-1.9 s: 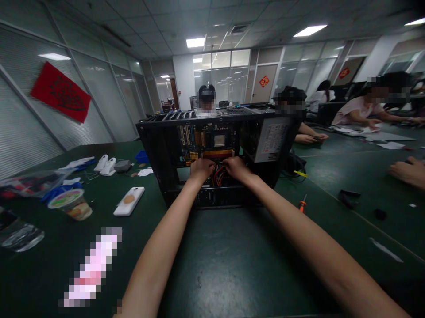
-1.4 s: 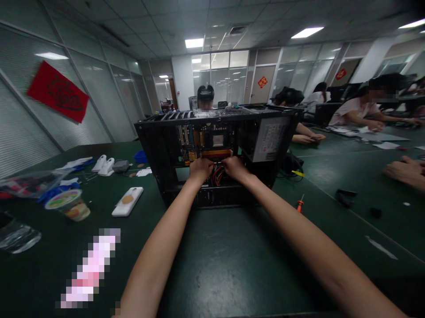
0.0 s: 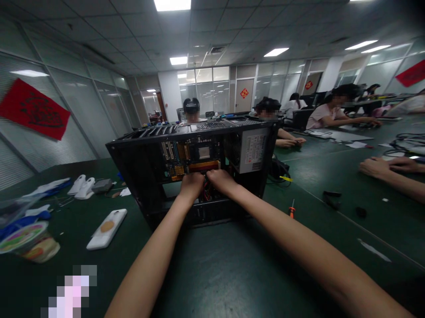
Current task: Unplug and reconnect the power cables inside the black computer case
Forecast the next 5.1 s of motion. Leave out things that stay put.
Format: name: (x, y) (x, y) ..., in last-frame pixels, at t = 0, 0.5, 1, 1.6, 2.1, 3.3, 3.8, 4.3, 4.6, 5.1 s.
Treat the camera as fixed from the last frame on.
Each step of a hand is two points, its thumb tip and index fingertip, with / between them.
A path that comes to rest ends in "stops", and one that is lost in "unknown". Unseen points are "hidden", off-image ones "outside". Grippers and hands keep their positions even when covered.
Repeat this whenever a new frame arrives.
black computer case: (198, 174) (198, 174) (196, 180) (201, 180) hidden hidden hidden (183, 161) (194, 168) (196, 171)
multicolored power cable bundle: (207, 188) (204, 189) (198, 183) stops
left hand: (201, 180)/(202, 181) (202, 179)/(203, 180) (200, 200)/(200, 208) (184, 182)/(186, 191) unknown
right hand: (211, 177)/(209, 179) (212, 177)/(210, 177) (227, 199)/(236, 201) (214, 221)/(223, 209) unknown

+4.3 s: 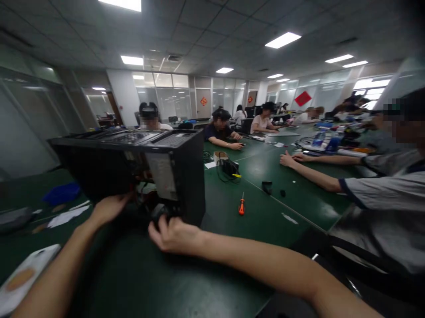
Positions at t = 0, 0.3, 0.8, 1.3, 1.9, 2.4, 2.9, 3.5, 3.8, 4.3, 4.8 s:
black computer case: (136, 173) (149, 179) (152, 182) (146, 186) (137, 199) stops
multicolored power cable bundle: (143, 190) (143, 190) (143, 190) (143, 190) (143, 190) (153, 213) (152, 216) (152, 243) hidden (182, 243) (184, 294)
left hand: (129, 196)/(129, 200) (150, 210)/(139, 207) (154, 218)/(145, 220) (154, 225)/(143, 230) (154, 226)/(144, 231) (126, 220)/(134, 209) (123, 216)/(132, 202) (142, 198)/(142, 196) (150, 217)/(148, 209) (153, 247)/(156, 228) (151, 247)/(156, 226)
right hand: (157, 234)/(150, 224) (188, 208)/(190, 200) (187, 207)/(193, 201) (192, 208)/(194, 203) (192, 209)/(194, 204) (191, 209)/(193, 204) (190, 209)/(195, 205) (162, 230)/(160, 200) (135, 234)/(146, 233) (176, 275)/(176, 253) (204, 259)/(185, 258)

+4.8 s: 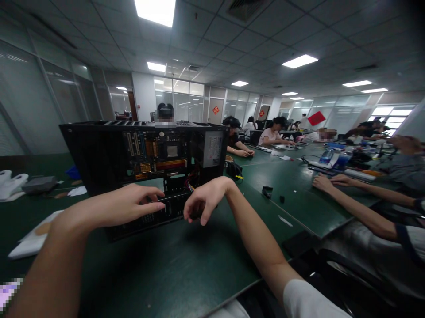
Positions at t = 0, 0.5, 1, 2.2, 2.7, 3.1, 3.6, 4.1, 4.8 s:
multicolored power cable bundle: (195, 205) (191, 208) (184, 194) (179, 191) (174, 184) (182, 186) (181, 184) (175, 185) (175, 186)
left hand: (163, 205)/(166, 197) (190, 204)/(193, 199) (167, 215)/(176, 211) (172, 192)/(175, 163) (174, 194)/(178, 170) (179, 192)/(180, 170) (174, 175)/(173, 171) (169, 174)/(172, 169) (168, 178)/(171, 177)
right hand: (203, 226)/(187, 224) (190, 199)/(181, 199) (186, 178)/(180, 177) (169, 177)/(163, 166) (170, 185)/(168, 157) unknown

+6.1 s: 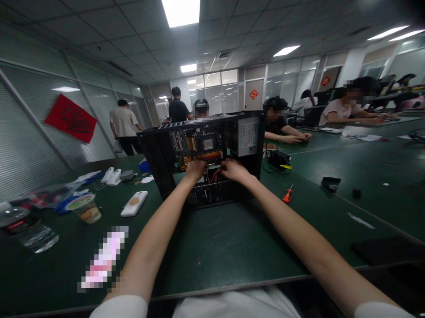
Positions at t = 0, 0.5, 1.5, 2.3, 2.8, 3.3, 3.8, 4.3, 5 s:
right hand: (222, 171)/(221, 169) (222, 171)/(220, 169) (215, 168)/(213, 166) (215, 167)/(214, 164) (217, 165)/(214, 163) (217, 164)/(216, 167) stops

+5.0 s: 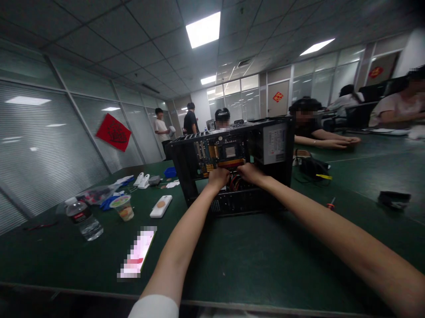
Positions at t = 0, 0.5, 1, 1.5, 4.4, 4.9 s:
black computer case: (231, 168) (231, 168) (230, 165) (225, 163) (197, 181) (199, 179)
left hand: (230, 174)/(229, 176) (230, 174)/(230, 174) (230, 207)/(221, 189) (214, 176)/(214, 179) unknown

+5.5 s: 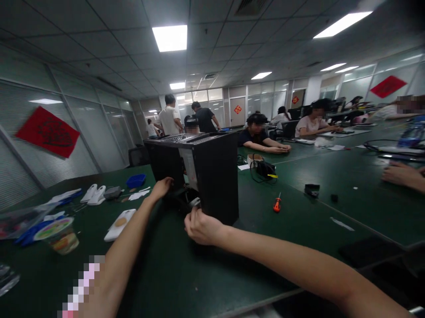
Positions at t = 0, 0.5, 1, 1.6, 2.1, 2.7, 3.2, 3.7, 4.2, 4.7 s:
multicolored power cable bundle: (203, 184) (203, 184) (203, 184) (203, 184) (204, 183) (199, 182) (185, 176) (193, 183) (191, 182) (189, 182)
left hand: (171, 179)/(174, 182) (188, 182)/(182, 190) (197, 196)/(189, 196) (194, 198)/(187, 199) (191, 194)/(194, 188) (196, 182)/(195, 180) (195, 193)/(200, 170) (202, 192)/(209, 168) (202, 187)/(206, 165) (196, 185)/(201, 164)
right hand: (186, 229)/(187, 215) (223, 198)/(223, 194) (228, 187)/(234, 185) (227, 190)/(234, 190) (226, 190)/(234, 191) (218, 188)/(217, 177) (197, 176)/(210, 179) (203, 178)/(206, 183) (198, 174)/(204, 182) (195, 178)/(202, 179)

